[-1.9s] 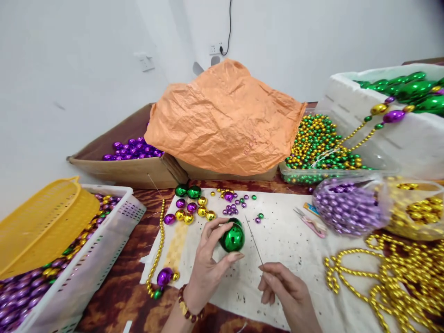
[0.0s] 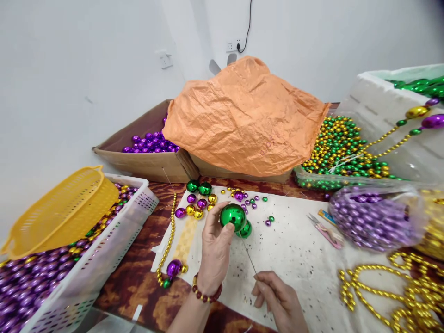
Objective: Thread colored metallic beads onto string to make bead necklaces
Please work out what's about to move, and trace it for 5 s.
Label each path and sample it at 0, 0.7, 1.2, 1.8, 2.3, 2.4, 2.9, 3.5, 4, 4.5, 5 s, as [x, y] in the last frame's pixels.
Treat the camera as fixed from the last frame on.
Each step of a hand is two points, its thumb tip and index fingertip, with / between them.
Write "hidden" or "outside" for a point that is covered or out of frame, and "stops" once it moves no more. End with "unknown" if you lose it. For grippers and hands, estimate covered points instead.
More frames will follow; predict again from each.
long beading needle: [250, 259] [251, 254] [249, 254] [249, 250] [275, 240] [282, 240] [286, 240] [264, 245] [268, 250] [281, 247] [307, 251]
large green bead: [232, 218] [243, 229] [238, 224] [245, 231] [279, 250] [288, 255] [295, 256] [280, 268] [274, 261] [284, 273] [289, 271]
small light purple bead: [268, 223] [268, 223] [268, 223] [268, 223] [268, 223] [268, 223] [270, 214] [254, 219] [270, 235] [277, 239] [286, 243]
left hand: [231, 221]/[226, 205] [242, 239]/[233, 216] [235, 230]/[228, 210] [247, 240]/[235, 218] [273, 254]/[266, 229] [268, 237]/[269, 224] [272, 219]/[273, 218] [249, 219]/[254, 215] [265, 233]/[269, 228] [283, 243]/[292, 247] [221, 215]/[226, 208]
right hand: [262, 282]/[255, 285] [259, 274]/[251, 277] [260, 275]/[251, 278] [256, 263]/[248, 267] [284, 271]/[281, 282] [292, 275]/[288, 284] [302, 276]/[298, 288] [294, 289]/[292, 307] [283, 281]/[282, 296] [288, 267]/[280, 258] [299, 264]/[288, 264]

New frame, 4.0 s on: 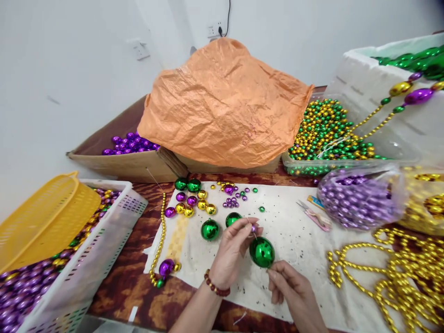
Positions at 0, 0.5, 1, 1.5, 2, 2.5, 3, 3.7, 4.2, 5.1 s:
long beading needle: [257, 241] [267, 238] [294, 239] [268, 229] [262, 230] [254, 237] [255, 238] [260, 231] [266, 221] [257, 222]
large green bead: [262, 252] [269, 263] [274, 261] [275, 257] stops
small light purple bead: [254, 228] [240, 245] [227, 261] [216, 275] stops
medium gold bead: [211, 209] [211, 209] [212, 209] [227, 207] [240, 206] [232, 202] [242, 210] [258, 223] [271, 234] [265, 236]
left hand: [251, 226]/[256, 220] [267, 235]/[277, 238] [210, 212]/[215, 204] [229, 213]/[231, 198] [241, 214]/[240, 197] [229, 205]/[228, 190] [240, 216]/[237, 198] [260, 233]/[257, 213] [234, 199]/[237, 201] [235, 194]/[241, 189]
right hand: [271, 270]/[272, 284] [274, 257]/[268, 248] [285, 253]/[276, 254] [280, 255]/[269, 253] [278, 257]/[268, 255] [270, 263]/[260, 259] [268, 259]/[258, 259] [269, 254]/[259, 254] [281, 251]/[272, 249] [277, 253]/[270, 255]

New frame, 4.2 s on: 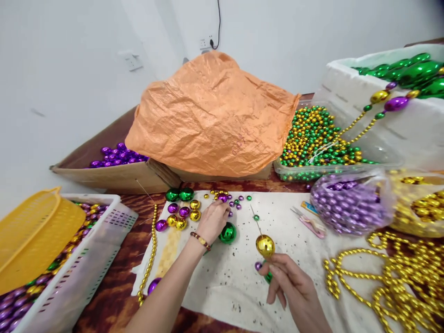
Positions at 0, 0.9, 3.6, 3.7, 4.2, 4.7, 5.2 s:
long beading needle: [260, 232] [251, 234] [303, 224] [298, 221] [259, 238] [250, 249] [245, 252]
medium gold bead: [265, 246] [260, 249] [310, 240] [303, 243] [267, 256] [262, 268] [255, 270]
small green bead: hidden [229, 205] [307, 225] [300, 227] [261, 243] [255, 256] [249, 258]
medium purple bead: [185, 212] [185, 212] [180, 214] [182, 214] [200, 223] [224, 228] [220, 226]
left hand: [228, 209]/[231, 211] [226, 205]/[233, 200] [182, 216]/[183, 211] [185, 217]/[186, 210] [205, 230]/[204, 211] [226, 236]/[222, 217] [222, 234]/[217, 216]
right hand: [275, 265]/[267, 262] [272, 267]/[265, 269] [318, 264]/[314, 257] [310, 267]/[307, 258] [280, 274]/[272, 277] [276, 282]/[267, 289] [267, 284]/[261, 292]

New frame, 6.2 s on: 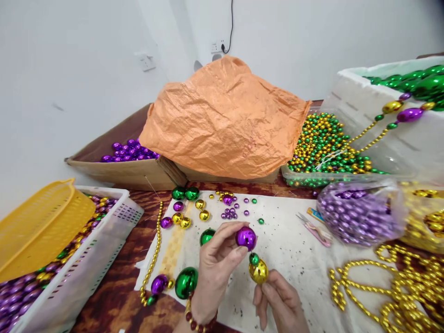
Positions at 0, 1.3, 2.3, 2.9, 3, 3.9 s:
long beading needle: [251, 252] [262, 242] [258, 245] [260, 242] [261, 241] [326, 231]
medium gold bead: [259, 271] [275, 260] [275, 267] [273, 263] [273, 263] [260, 276]
small green bead: [254, 259] [267, 252] [264, 254] [263, 249] [263, 250] hidden
medium purple bead: [246, 239] [261, 238] [257, 239] [257, 233] [258, 234] [278, 261]
small gold bead: [212, 196] hidden [248, 216] [252, 221] [255, 222] [287, 253]
left hand: [243, 249]/[242, 227] [213, 196]/[217, 193] [245, 214]/[249, 211] [251, 221]/[250, 211] [253, 223]/[254, 214] [289, 249]/[294, 255]
right hand: [265, 282]/[261, 295] [283, 270]/[275, 277] [287, 280]/[282, 292] [282, 276]/[279, 285] [281, 275]/[279, 284] [330, 226]/[326, 230]

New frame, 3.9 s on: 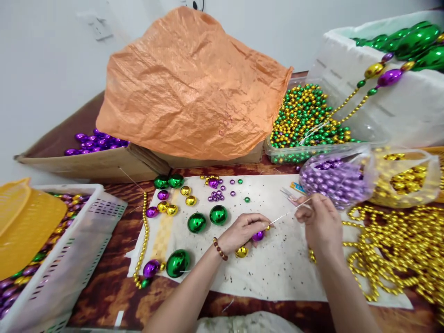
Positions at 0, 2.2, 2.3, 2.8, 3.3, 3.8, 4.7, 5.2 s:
long beading needle: [304, 203] hidden [330, 199] [283, 203] [246, 205] [245, 210] [232, 245] [232, 244]
large green bead: [197, 223] [194, 226] [196, 227] [203, 226] [233, 229] [219, 222] [203, 207] [217, 222]
medium gold bead: [241, 251] [174, 280] stops
medium purple bead: [258, 235] [198, 262] stops
small gold bead: [268, 227] [214, 258] stops
left hand: [269, 223]/[275, 227] [197, 232]/[194, 213] [196, 239]/[199, 217] [208, 234]/[205, 214] [237, 238]/[230, 208] [222, 227]/[220, 209] [197, 205]/[199, 192] [217, 228]/[212, 206]

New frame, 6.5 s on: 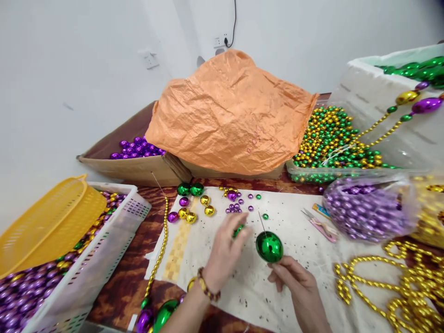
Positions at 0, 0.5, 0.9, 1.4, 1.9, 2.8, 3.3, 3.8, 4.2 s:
long beading needle: [264, 229] [261, 232] [253, 241] [255, 245] [281, 256] hidden hidden [335, 222] [283, 229]
large green bead: [269, 246] [268, 247] [266, 261] [268, 262] [265, 279] hidden hidden [231, 273] [231, 273]
small light purple bead: hidden hidden [238, 219] [241, 224] [247, 239] [257, 266] [253, 271] [250, 276] [250, 276]
medium gold bead: [209, 211] [209, 211] [209, 211] [209, 211] [209, 211] [209, 211] [209, 211] [214, 215] [220, 219]
left hand: [248, 228]/[252, 215] [229, 210]/[232, 207] [235, 217]/[242, 214] [238, 222]/[243, 216] [273, 250]/[281, 257] [262, 271]/[262, 270] [259, 280]/[254, 273] [208, 213]/[214, 211] [218, 216]/[222, 211]
right hand: [276, 264]/[272, 267] [279, 268]/[274, 273] [284, 285]/[279, 291] [285, 287]/[280, 291] [287, 273]/[283, 262] unknown

